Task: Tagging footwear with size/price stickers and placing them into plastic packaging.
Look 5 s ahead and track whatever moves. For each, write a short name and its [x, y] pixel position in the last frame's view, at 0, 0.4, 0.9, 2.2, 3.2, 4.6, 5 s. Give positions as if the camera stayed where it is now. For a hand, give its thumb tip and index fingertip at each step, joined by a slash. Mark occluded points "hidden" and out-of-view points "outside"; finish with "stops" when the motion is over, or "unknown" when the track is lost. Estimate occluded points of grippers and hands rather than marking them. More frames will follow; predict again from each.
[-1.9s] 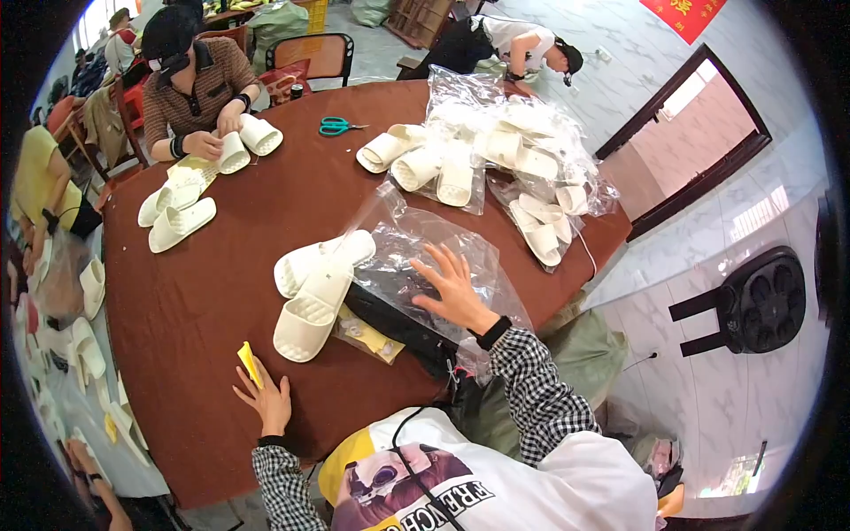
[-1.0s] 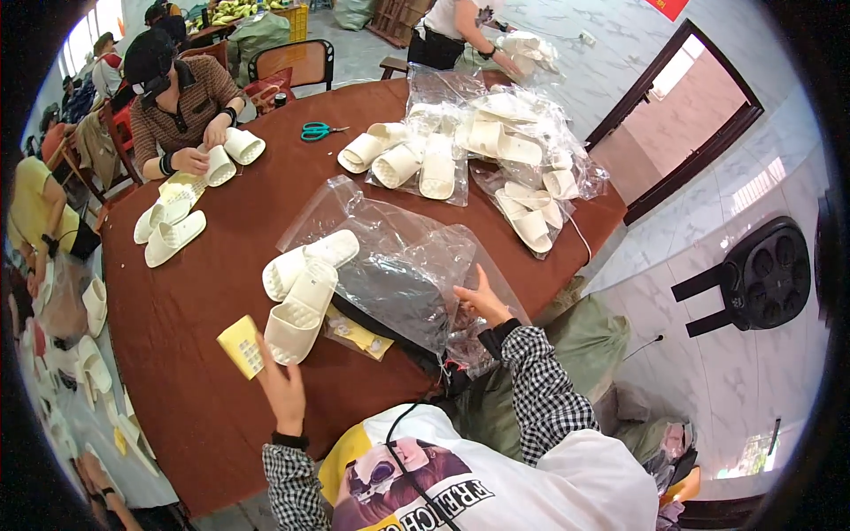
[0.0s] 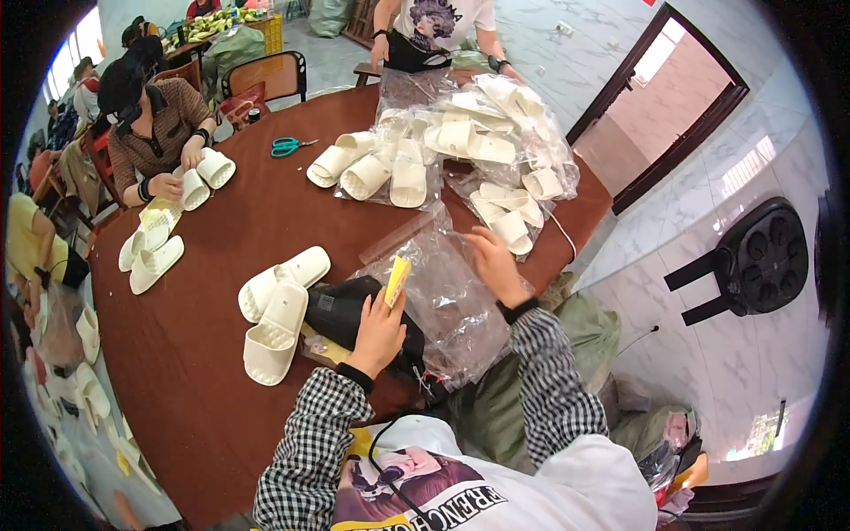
yellow sticker sheet: [397, 280] [440, 308] [436, 315] [427, 287] [413, 265] [203, 418] [218, 429]
clear plastic bag: [445, 295] [433, 297] [443, 293] [457, 291] [442, 285] [411, 302] [411, 302]
white slipper: [275, 333] [275, 333] [275, 333] [275, 333] [275, 333] [250, 423] [252, 420]
white slipper: [282, 280] [282, 280] [282, 280] [282, 280] [282, 280] [280, 402] [280, 401]
left hand: [405, 326]/[405, 291] [427, 338]/[426, 321] [424, 344]/[423, 327] [416, 320]/[419, 300] [400, 299]/[403, 289] [241, 428]/[209, 409] [257, 438]/[229, 422]
right hand: [474, 259]/[471, 236] [437, 258]/[448, 233] [469, 247]/[467, 242] [440, 325]/[442, 300] [423, 332]/[411, 312] [292, 413]/[283, 411] [314, 412]/[293, 397]

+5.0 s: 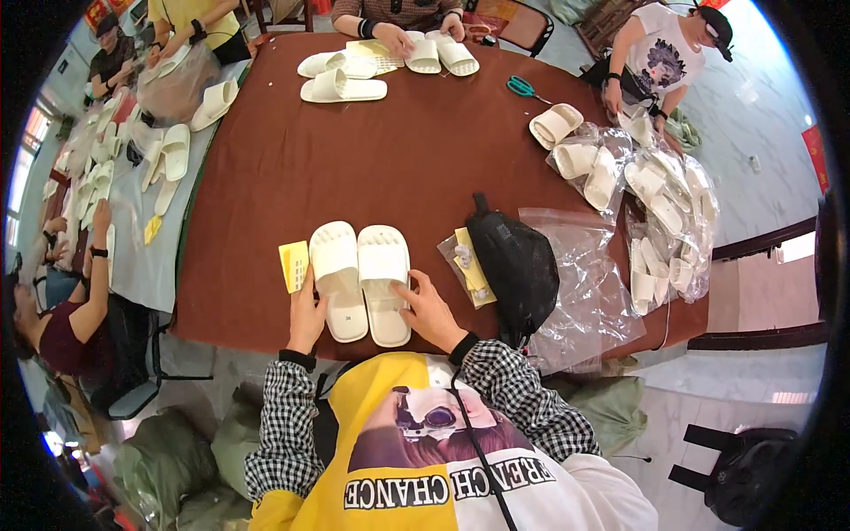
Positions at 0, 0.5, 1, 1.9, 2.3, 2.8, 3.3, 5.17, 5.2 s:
yellow sticker sheet: [294, 264] [301, 271] [396, 328] [394, 328] [383, 318] [387, 318] [388, 325] [310, 308] [310, 308]
white slipper: [385, 281] [401, 273] stops
left hand: [325, 297]/[310, 266] [334, 300]/[322, 270] [387, 354]/[400, 339] [387, 356]/[403, 338] [383, 352]/[396, 340] [389, 351]/[399, 344] [387, 337]/[384, 313] [309, 322]/[306, 307] [308, 322]/[304, 307]
right hand: [404, 312]/[397, 286] [420, 300]/[415, 283] [412, 298]/[415, 294] [470, 258]/[475, 255] [467, 253]/[474, 250] [409, 319]/[398, 285] [403, 328]/[396, 303] [412, 295]/[416, 292] [410, 293]/[414, 290]

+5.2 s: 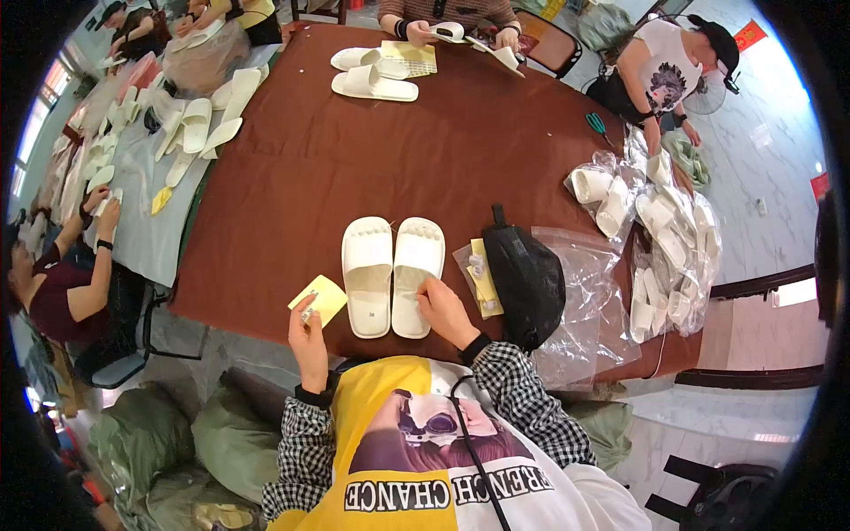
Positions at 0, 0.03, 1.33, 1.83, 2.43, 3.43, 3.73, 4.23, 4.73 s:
yellow sticker sheet: [319, 300] [318, 300] [311, 300] [312, 300] [312, 300] [310, 300] [308, 302] [304, 290] [370, 283]
white slipper: [417, 275] [417, 275] [414, 273] [418, 271] [416, 272] [421, 272] [425, 272] [433, 272] [434, 272]
left hand: [316, 313]/[314, 298] [314, 313]/[312, 298] [307, 313]/[305, 299] [307, 314]/[305, 299] [308, 312]/[305, 298] [307, 312]/[305, 298] [301, 312]/[300, 298] [302, 305]/[300, 285] [389, 336]/[376, 284]
right hand: [421, 299]/[425, 296] [420, 297]/[423, 294] [414, 293]/[419, 291] [420, 302]/[419, 293] [425, 318]/[415, 290] [425, 323]/[413, 293] [422, 323]/[409, 294] [417, 322]/[408, 294] [415, 322]/[408, 293]

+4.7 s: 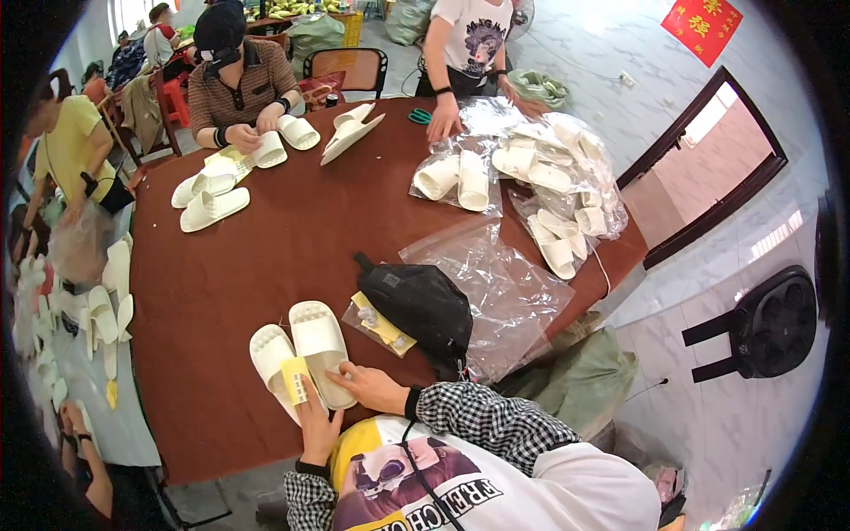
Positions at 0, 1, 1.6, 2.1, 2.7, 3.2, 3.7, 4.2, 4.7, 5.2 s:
yellow sticker sheet: [296, 380] [319, 384] [308, 390] [248, 392] [211, 332] [265, 316] [264, 320] [262, 323] [240, 338] [250, 365]
white slipper: [276, 366] [264, 383] [256, 385] [212, 386] [140, 377] stops
white slipper: [323, 350] [301, 365] [294, 366] [246, 368] [169, 355] stops
white slipper: hidden [366, 142] [366, 142] [366, 142] [366, 142] [366, 142] [350, 163] [339, 201] [304, 315] [330, 368]
white slipper: hidden [348, 161] [348, 161] [348, 161] [348, 161] [348, 161] [332, 185] [316, 235] [283, 358] [285, 395]
left hand: [341, 412]/[300, 378] [345, 424]/[320, 391] [336, 418]/[318, 398] [278, 417]/[255, 397] [244, 352]/[214, 329] [297, 344]/[270, 318] unknown
right hand: [353, 390]/[330, 371] [347, 397]/[331, 366] [351, 413]/[324, 400] [361, 410]/[346, 396] [347, 275]/[321, 252] [365, 162]/[368, 153] [361, 174]/[369, 155] [337, 236]/[337, 224] [302, 360]/[300, 350] [318, 425]/[311, 406]

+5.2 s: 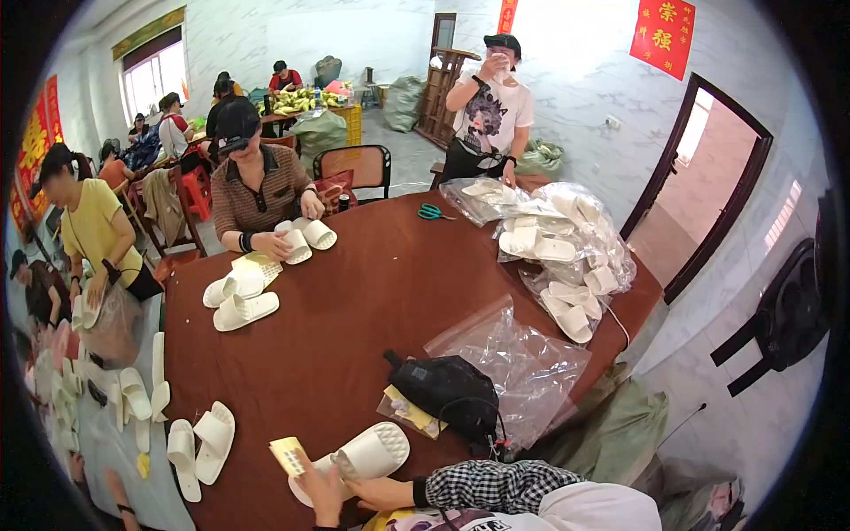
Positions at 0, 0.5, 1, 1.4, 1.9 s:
yellow sticker sheet: [288, 455] [292, 471] [282, 473] [255, 494] [254, 487]
white slipper: [323, 481] [321, 485] [322, 485] [308, 487] [302, 481]
left hand: [330, 475]/[293, 454] [345, 479]/[299, 468] [333, 492]/[287, 473] [308, 500]/[265, 489] [302, 495]/[261, 481]
right hand: [358, 505]/[349, 490] [356, 478]/[344, 448] [368, 463]/[340, 440] [382, 458]/[354, 440] [384, 451]/[366, 422]

